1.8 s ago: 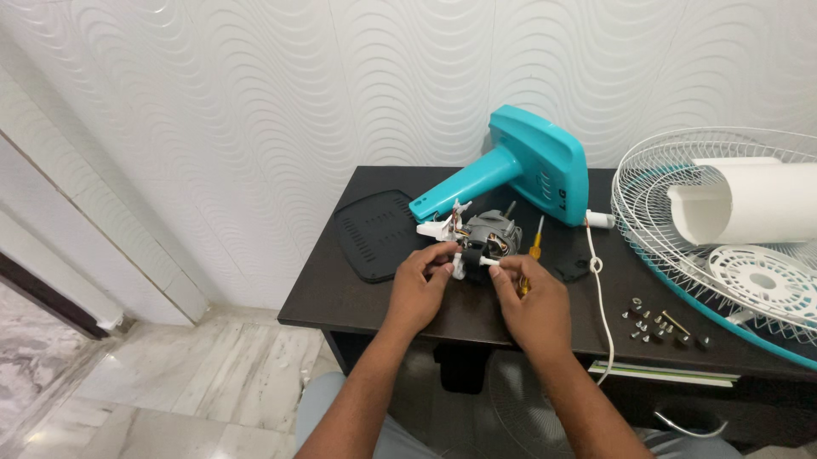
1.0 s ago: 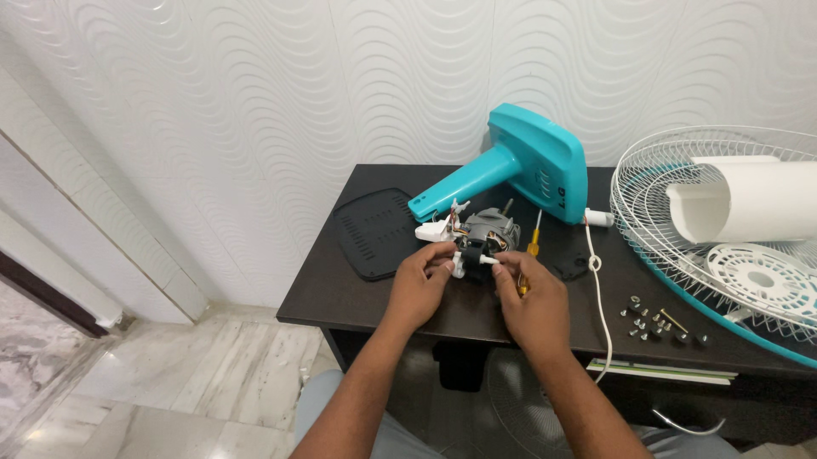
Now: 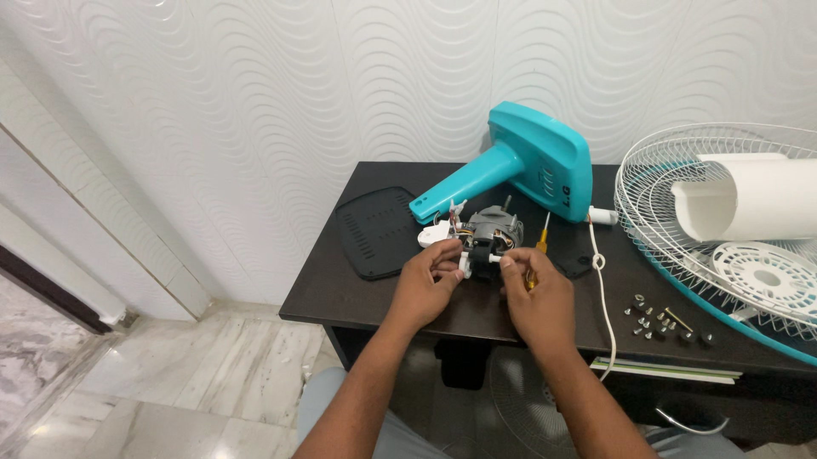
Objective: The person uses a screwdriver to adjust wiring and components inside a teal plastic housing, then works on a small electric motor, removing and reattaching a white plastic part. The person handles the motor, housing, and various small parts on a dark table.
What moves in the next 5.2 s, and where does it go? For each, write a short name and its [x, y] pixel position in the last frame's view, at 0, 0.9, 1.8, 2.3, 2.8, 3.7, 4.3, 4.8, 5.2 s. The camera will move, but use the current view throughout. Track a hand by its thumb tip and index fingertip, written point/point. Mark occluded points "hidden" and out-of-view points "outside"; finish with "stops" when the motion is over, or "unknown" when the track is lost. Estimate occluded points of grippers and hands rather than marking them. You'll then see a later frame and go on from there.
yellow-handled screwdriver: [540, 247] [536, 248] [543, 249] [541, 246] [553, 248] [561, 259] [560, 259] [571, 268] [561, 255]
white plastic gear shaft: [494, 259] [494, 260] [496, 261] [496, 260] [502, 259] [505, 260] [506, 261] [515, 256] [507, 263]
left hand: [461, 272]/[460, 240] [455, 268]/[456, 245] [457, 270]/[461, 247] [466, 275]/[466, 245] [471, 278]/[470, 251] [472, 278]/[472, 249] [472, 278]/[473, 252] [472, 276]/[468, 247] [492, 289]/[489, 260]
right hand: [504, 259]/[507, 260] [504, 259]/[504, 271] [506, 263]/[507, 263] [503, 264]/[505, 261] [515, 261]/[516, 258] [530, 261]/[529, 256] [529, 263]/[528, 258] [550, 257]/[545, 252] [541, 259]/[534, 255]

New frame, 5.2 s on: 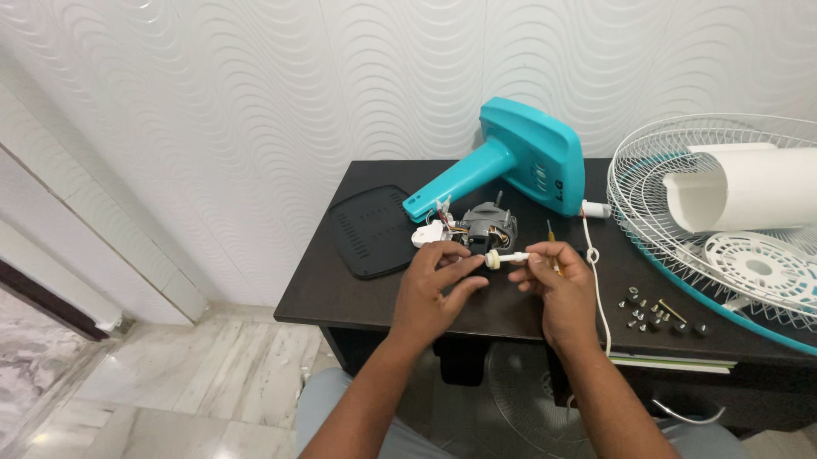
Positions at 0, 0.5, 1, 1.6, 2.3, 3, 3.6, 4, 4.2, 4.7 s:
yellow-handled screwdriver: [554, 250] [543, 253] [536, 258] [529, 255] [535, 251] [595, 246] [638, 268] [625, 282] [613, 280] [603, 275]
white plastic gear shaft: [500, 259] [492, 265] [488, 269] [486, 271] [488, 266] [503, 268] [570, 283] [572, 287] stops
left hand: [485, 286]/[482, 256] [487, 289]/[481, 255] [486, 287]/[480, 257] [486, 289]/[480, 262] [484, 289]/[476, 254] [484, 282]/[482, 268] [554, 291]/[551, 283] [556, 301]/[550, 286] stops
right hand: [534, 254]/[528, 250] [522, 257]/[516, 257] [515, 258]/[509, 260] [507, 261]/[502, 265] [511, 261]/[507, 262] [571, 260]/[561, 241] [634, 279]/[655, 268] [616, 285]/[633, 286] [605, 284]/[623, 287] [598, 287]/[616, 281]

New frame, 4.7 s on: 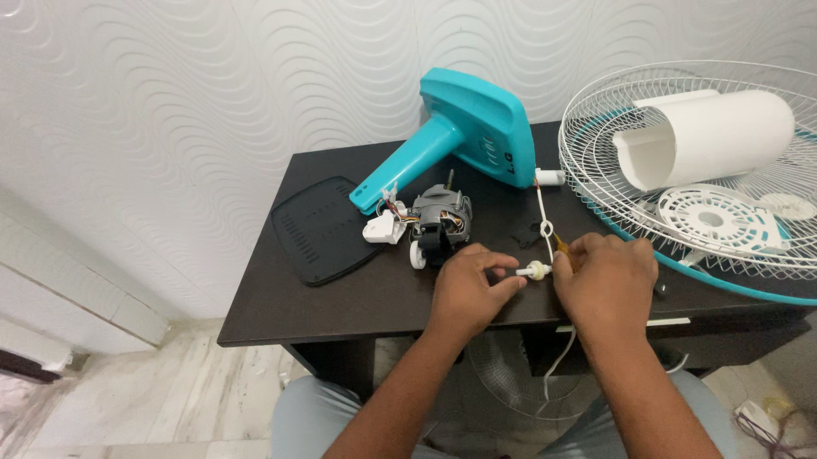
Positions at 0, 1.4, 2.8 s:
yellow-handled screwdriver: [562, 247] [566, 264] [566, 264]
left hand: [522, 287]/[512, 267] [419, 261]/[421, 249] [404, 259]/[401, 218]
right hand: [558, 261]/[576, 252] [456, 274]/[466, 244] [429, 276]/[465, 200]

